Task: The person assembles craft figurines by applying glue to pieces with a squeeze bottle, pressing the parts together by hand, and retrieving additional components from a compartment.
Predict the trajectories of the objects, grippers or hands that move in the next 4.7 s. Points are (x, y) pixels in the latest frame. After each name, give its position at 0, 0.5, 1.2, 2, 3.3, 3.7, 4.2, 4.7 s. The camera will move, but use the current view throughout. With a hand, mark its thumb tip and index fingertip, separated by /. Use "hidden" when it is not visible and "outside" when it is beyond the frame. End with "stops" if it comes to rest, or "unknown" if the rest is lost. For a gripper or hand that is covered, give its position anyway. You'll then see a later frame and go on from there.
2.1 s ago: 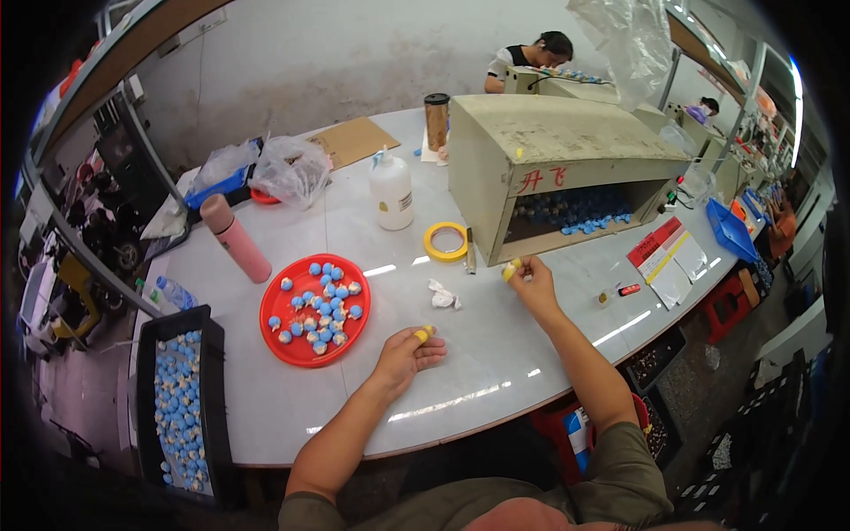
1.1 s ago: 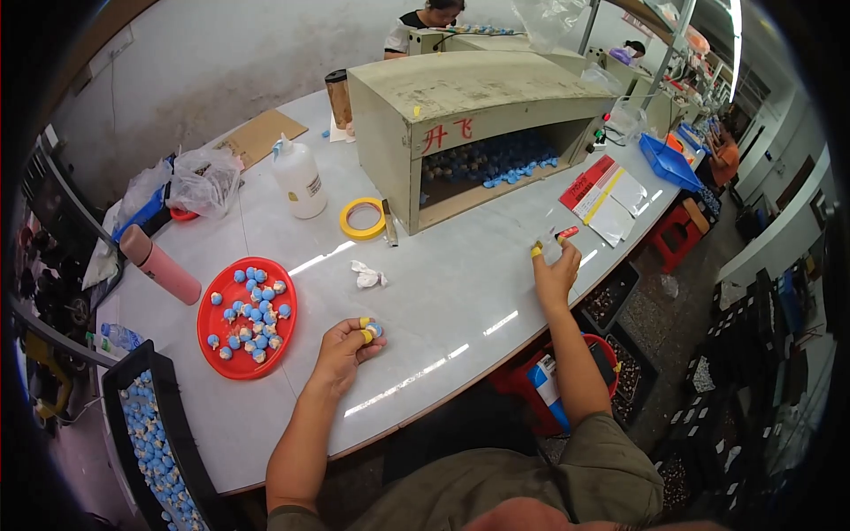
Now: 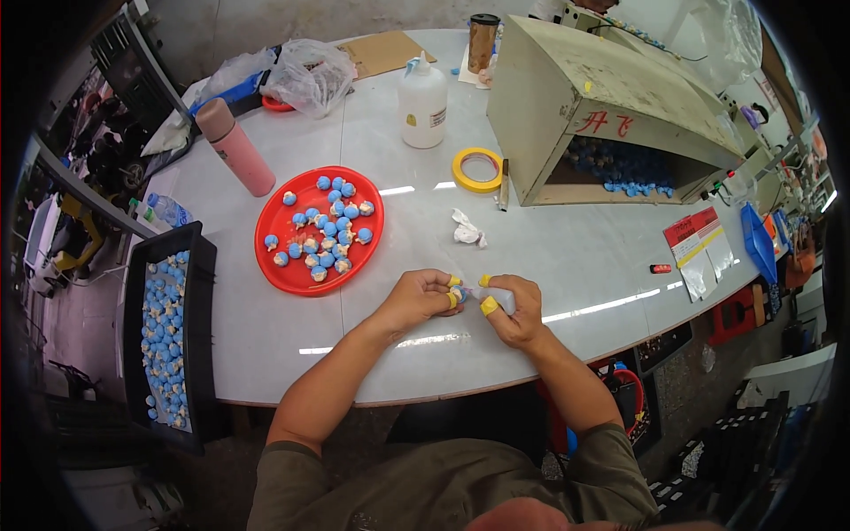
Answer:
small translucent glue squeeze bottle: (497, 300) (491, 301) (484, 310) (487, 311) (529, 279) (649, 277) stops
blue and cream figurine head: (458, 295) (456, 294) (452, 290) (452, 290) (449, 285) stops
left hand: (457, 295)/(461, 287) (457, 296)/(461, 287) (454, 289)/(456, 284) (452, 289)/(455, 283) (445, 284)/(450, 275) stops
right hand: (487, 297)/(491, 285) (478, 301)/(484, 287) (474, 310)/(481, 296) (475, 309)/(483, 299) (519, 283)/(531, 266) (636, 275)/(644, 272) (630, 256)/(639, 250) (602, 189)/(604, 182)

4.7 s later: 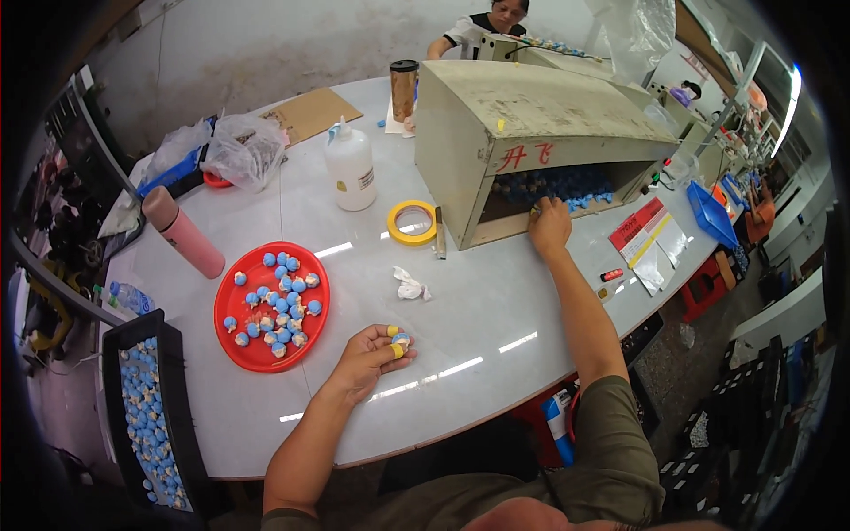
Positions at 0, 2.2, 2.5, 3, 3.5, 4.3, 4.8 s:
left hand: (402, 345)/(402, 331) (407, 330)/(408, 319) (409, 329)/(410, 321) (411, 331)/(412, 323) (410, 332)/(412, 324) stops
right hand: (540, 212)/(541, 205) (427, 331)/(418, 317) (425, 329)/(419, 318) (429, 329)/(420, 319) (430, 331)/(419, 323) (408, 332)/(414, 329) (410, 321)/(423, 335)

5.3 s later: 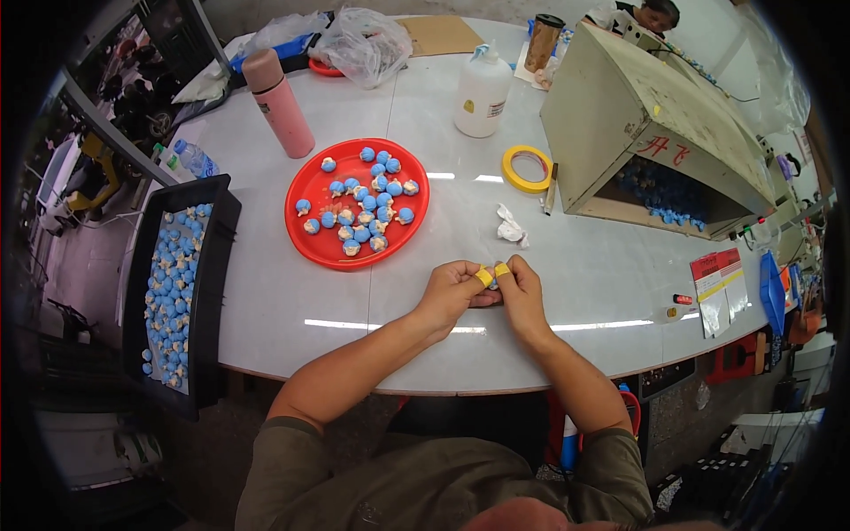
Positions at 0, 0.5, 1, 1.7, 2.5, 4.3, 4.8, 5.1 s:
blue and cream figurine head: (491, 280) (495, 285) (483, 264) (486, 272) stops
left hand: (492, 270)/(494, 274) (493, 274)/(496, 278) (483, 263)/(485, 262) (479, 269)/(481, 268) stops
right hand: (500, 267)/(507, 282) (502, 271)/(508, 285) (502, 262)/(501, 270) (495, 271)/(493, 268) (492, 278)/(490, 271) stops

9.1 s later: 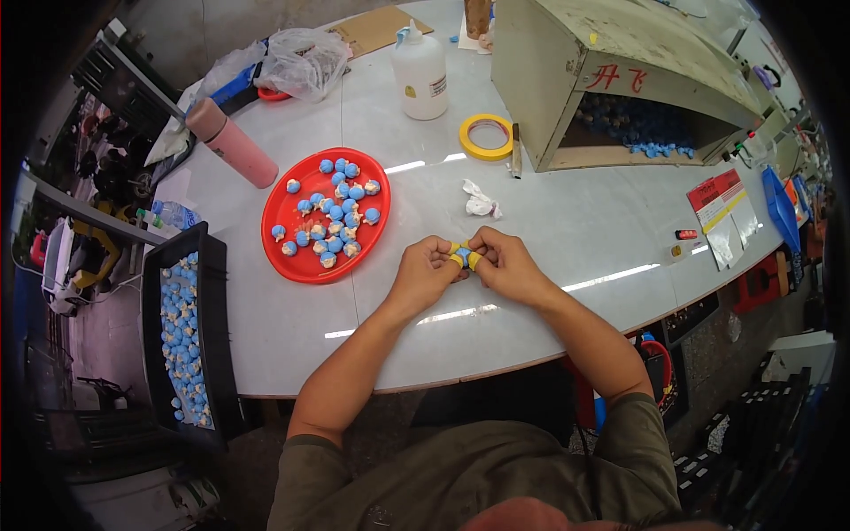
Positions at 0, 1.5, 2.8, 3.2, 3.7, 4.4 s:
blue and cream figurine head: (464, 256) (467, 257) (423, 217) hidden hidden hidden
left hand: (457, 260)/(461, 251) (460, 259)/(462, 250) (415, 217)/(429, 214) (411, 213)/(434, 207) (440, 234)/(453, 231) (446, 240)/(456, 238)
right hand: (480, 261)/(472, 253) (477, 257)/(472, 252) (479, 244)/(473, 231) (493, 229)/(488, 216) (585, 147)/(589, 137) (583, 149)/(594, 136)

